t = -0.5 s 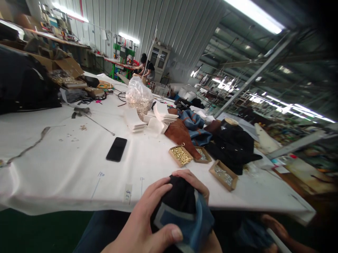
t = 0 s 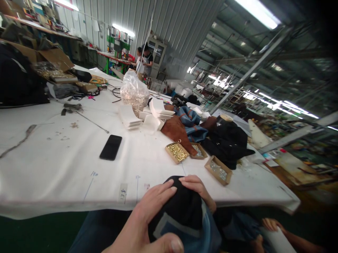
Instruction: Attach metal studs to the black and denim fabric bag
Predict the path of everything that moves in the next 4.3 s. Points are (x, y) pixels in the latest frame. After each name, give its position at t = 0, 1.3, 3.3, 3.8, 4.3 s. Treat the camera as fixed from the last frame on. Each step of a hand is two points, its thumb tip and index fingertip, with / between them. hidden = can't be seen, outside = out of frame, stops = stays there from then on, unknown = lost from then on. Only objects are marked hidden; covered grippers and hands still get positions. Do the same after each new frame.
black and blue denim bag: (182, 216) (172, 214) (173, 225) (174, 229) (175, 239)
left hand: outside/(178, 189) (161, 223)/(171, 207) (161, 252)/(171, 239) outside/(171, 243) (156, 239)/(174, 236)
right hand: (192, 192)/(182, 185) (181, 205)/(172, 200) unknown

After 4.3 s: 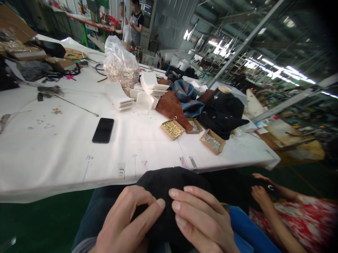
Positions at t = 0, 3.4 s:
black and blue denim bag: (166, 207) (189, 202)
left hand: (148, 209)/(165, 205) (178, 221)/(187, 209)

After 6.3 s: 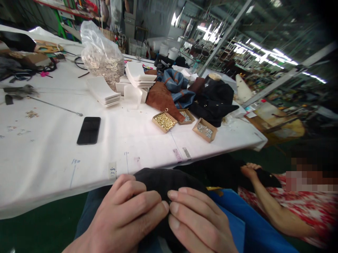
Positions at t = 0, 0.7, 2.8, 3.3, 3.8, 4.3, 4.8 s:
black and blue denim bag: (166, 209) (170, 217) hidden hidden (174, 176) (176, 208) (180, 213)
left hand: (154, 214)/(166, 208) (146, 197)/(165, 191) unknown
right hand: (185, 217)/(174, 227) (186, 212)/(174, 202) unknown

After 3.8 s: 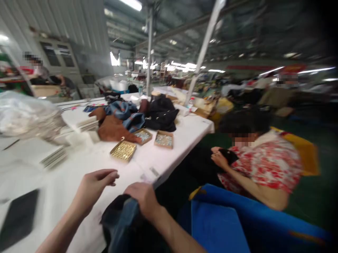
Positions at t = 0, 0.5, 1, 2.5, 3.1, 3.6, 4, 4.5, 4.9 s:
black and blue denim bag: (123, 223) outside outside outside (120, 252) (128, 201) (125, 200) (128, 196) (131, 197)
left hand: (117, 172)/(115, 174) (113, 222)/(118, 221) (113, 231)/(119, 229) outside/(101, 252) (98, 223)/(105, 234) (49, 244)/(54, 247) (55, 241)/(57, 240) (56, 245)/(61, 243) unknown
right hand: (129, 196)/(126, 197) (123, 226)/(116, 226) (126, 229)/(119, 231) (113, 252)/outside (112, 211)/(108, 212) (112, 186)/(106, 192) (111, 186)/(107, 189) (109, 181)/(104, 184) (110, 178)/(107, 179)

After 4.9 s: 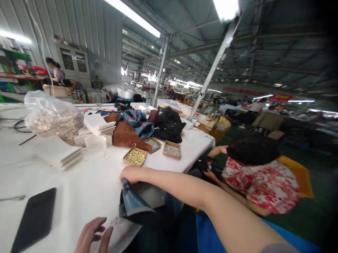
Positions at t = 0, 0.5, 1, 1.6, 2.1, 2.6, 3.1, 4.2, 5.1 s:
black and blue denim bag: (148, 202) (159, 195) (162, 192) (161, 194) (160, 195) (158, 197) (153, 199) (151, 201) (150, 202)
right hand: (128, 182)/(125, 183) (146, 167)/(141, 162) (168, 152)/(172, 154) (170, 147)/(170, 147) (156, 190)/(155, 192) (142, 203)/(143, 201) (141, 201)/(142, 204) unknown

